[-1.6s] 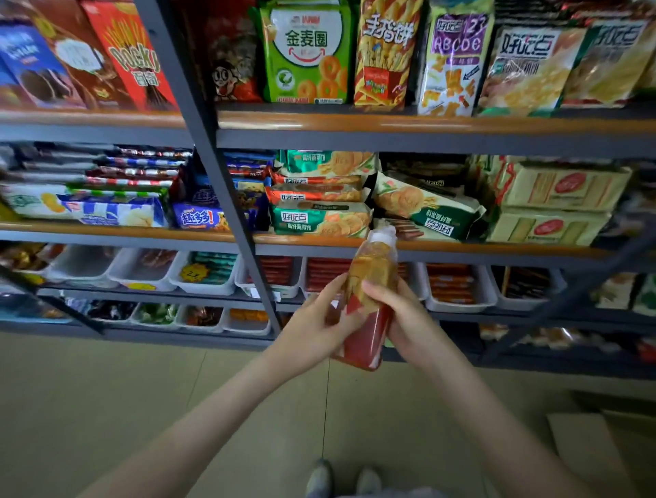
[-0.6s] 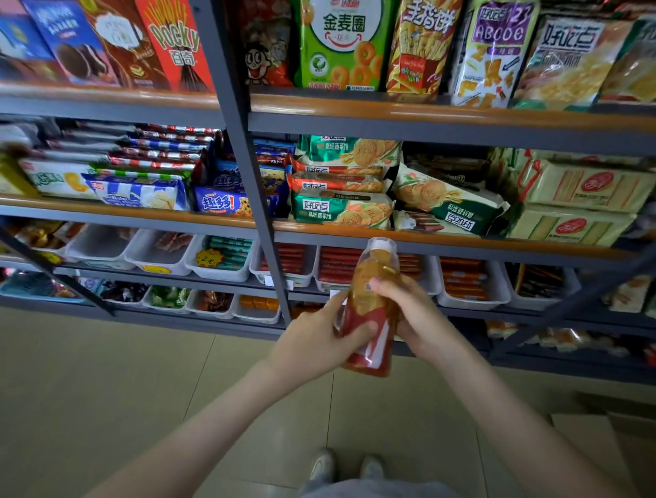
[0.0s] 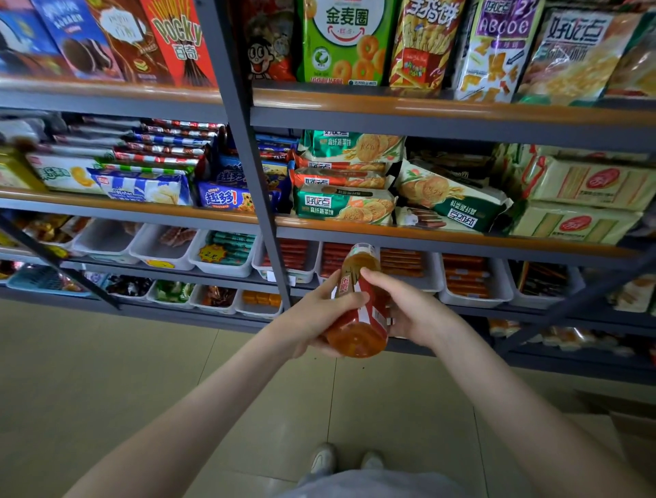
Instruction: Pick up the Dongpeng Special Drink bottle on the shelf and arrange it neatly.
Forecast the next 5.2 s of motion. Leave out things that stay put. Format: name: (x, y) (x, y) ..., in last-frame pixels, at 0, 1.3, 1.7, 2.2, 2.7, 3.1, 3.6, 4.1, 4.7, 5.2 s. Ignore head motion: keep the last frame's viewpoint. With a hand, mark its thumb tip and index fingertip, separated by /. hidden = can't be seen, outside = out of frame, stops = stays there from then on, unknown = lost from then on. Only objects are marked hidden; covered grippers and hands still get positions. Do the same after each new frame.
gold and red Dongpeng drink bottle: (360, 302) outside outside outside outside outside outside stops
left hand: (372, 294)/(354, 266) (391, 25)/outside outside outside outside outside outside outside outside outside
right hand: (354, 273)/(353, 286) (447, 0)/outside outside outside outside outside outside outside outside outside

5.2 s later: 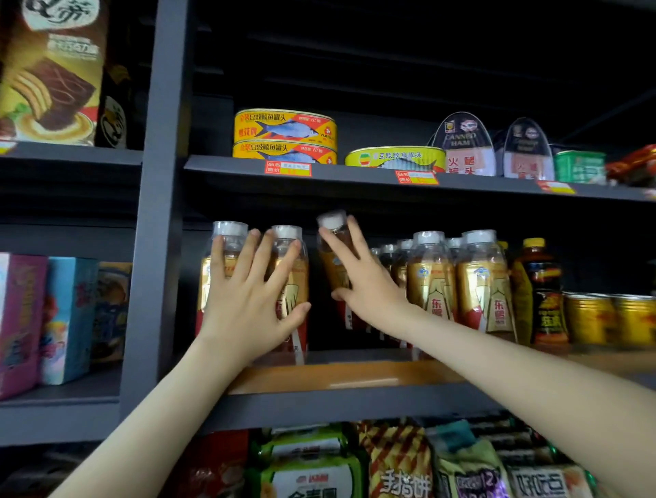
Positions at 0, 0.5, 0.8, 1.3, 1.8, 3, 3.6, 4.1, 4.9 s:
gold and red Dongpeng drink bottle: (342, 270) (437, 281) outside hidden hidden hidden hidden hidden (491, 279)
left hand: (304, 298)/(287, 244) (405, 399)/(356, 276) outside unknown
right hand: (336, 291)/(320, 227) (398, 337)/(468, 209) outside unknown

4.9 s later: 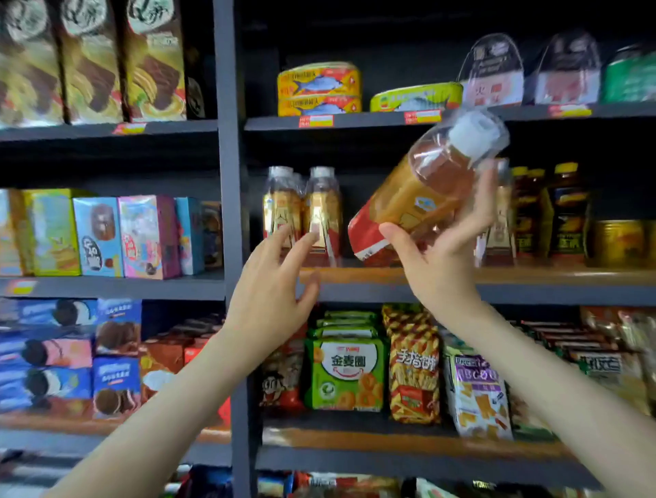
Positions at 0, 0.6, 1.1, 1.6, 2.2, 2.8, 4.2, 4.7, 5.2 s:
gold and red Dongpeng drink bottle: (422, 190) (378, 213) (371, 217) (377, 217) (380, 218) stops
gold and red Dongpeng drink bottle: (323, 218) (323, 218) (323, 218) (323, 218) (323, 218) (323, 218) outside outside outside
left hand: (313, 273)/(310, 234) (335, 224)/(332, 186) (329, 224)/(332, 191) (329, 224)/(331, 187) (328, 225)/(330, 189) (321, 217)/(317, 184) outside outside outside
right hand: (388, 224)/(483, 161) (362, 220)/(391, 164) (358, 244)/(369, 174) (375, 248)/(368, 189) (383, 246)/(370, 196) (373, 204)/(370, 163) outside outside outside

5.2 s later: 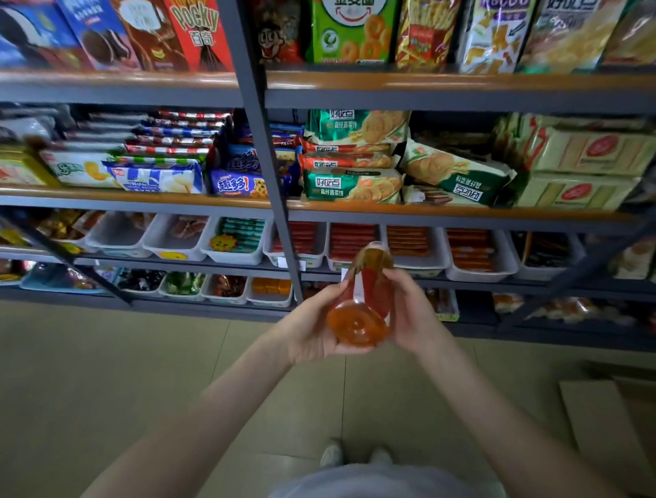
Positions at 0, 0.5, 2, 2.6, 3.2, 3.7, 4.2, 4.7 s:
gold and red Dongpeng drink bottle: (365, 296) (373, 302) (394, 244) (405, 211) outside outside outside outside
left hand: (358, 287)/(372, 301) (377, 330)/(365, 283) (383, 290)/(377, 207) (409, 250)/(381, 176) outside outside outside outside
right hand: (376, 272)/(355, 273) (352, 286)/(381, 269) (381, 275)/(402, 206) (391, 217)/(444, 145) outside unknown

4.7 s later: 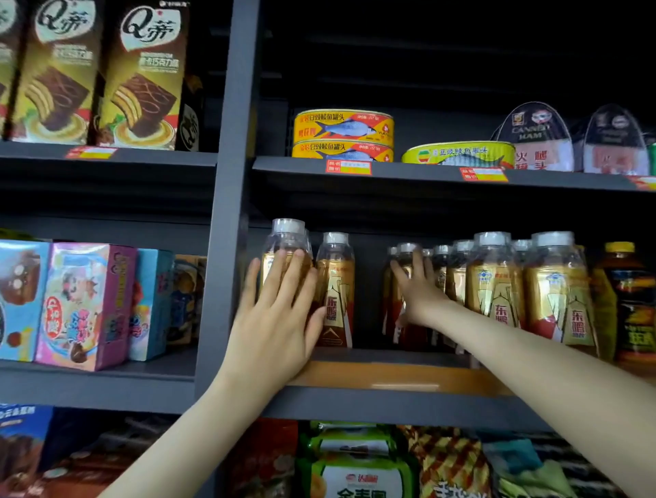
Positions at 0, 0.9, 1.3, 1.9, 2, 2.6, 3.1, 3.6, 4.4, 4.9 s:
gold and red Dongpeng drink bottle: (334, 291) (338, 290) (388, 259) hidden hidden hidden hidden hidden hidden (499, 283)
left hand: (318, 303)/(304, 268) (280, 296)/(274, 252) (281, 297)/(271, 252) unknown
right hand: (400, 320)/(394, 256) (319, 297)/(327, 227) (368, 287)/(359, 206) unknown

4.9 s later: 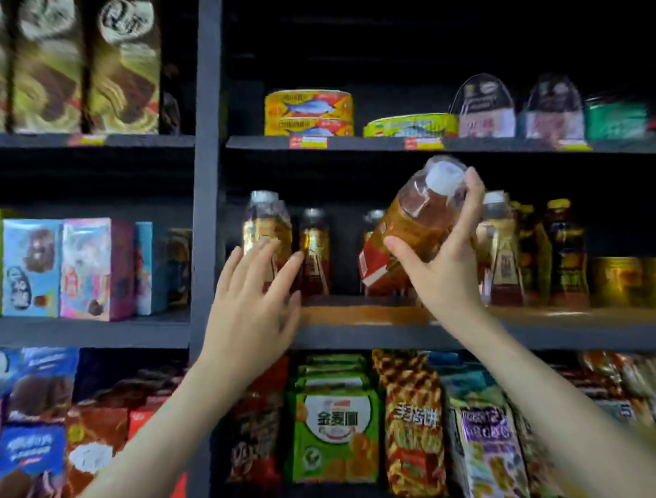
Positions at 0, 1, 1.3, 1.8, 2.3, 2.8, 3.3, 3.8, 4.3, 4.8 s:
gold and red Dongpeng drink bottle: (412, 228) (380, 253) (381, 254) (377, 246) (377, 246) (377, 246) (377, 246) hidden hidden hidden
gold and red Dongpeng drink bottle: (315, 253) (315, 253) (315, 253) (315, 253) (320, 247) (330, 215) outside hidden outside hidden
left hand: (291, 291)/(290, 256) (273, 266)/(274, 252) (253, 255)/(253, 228) (259, 255)/(255, 221) (252, 258)/(252, 233) (274, 273)/(266, 239) outside unknown
right hand: (386, 239)/(461, 167) (372, 289)/(364, 221) (370, 285)/(367, 217) (307, 264)/(297, 214) (310, 260)/(298, 204) (330, 249)/(302, 190) outside/(469, 463) unknown

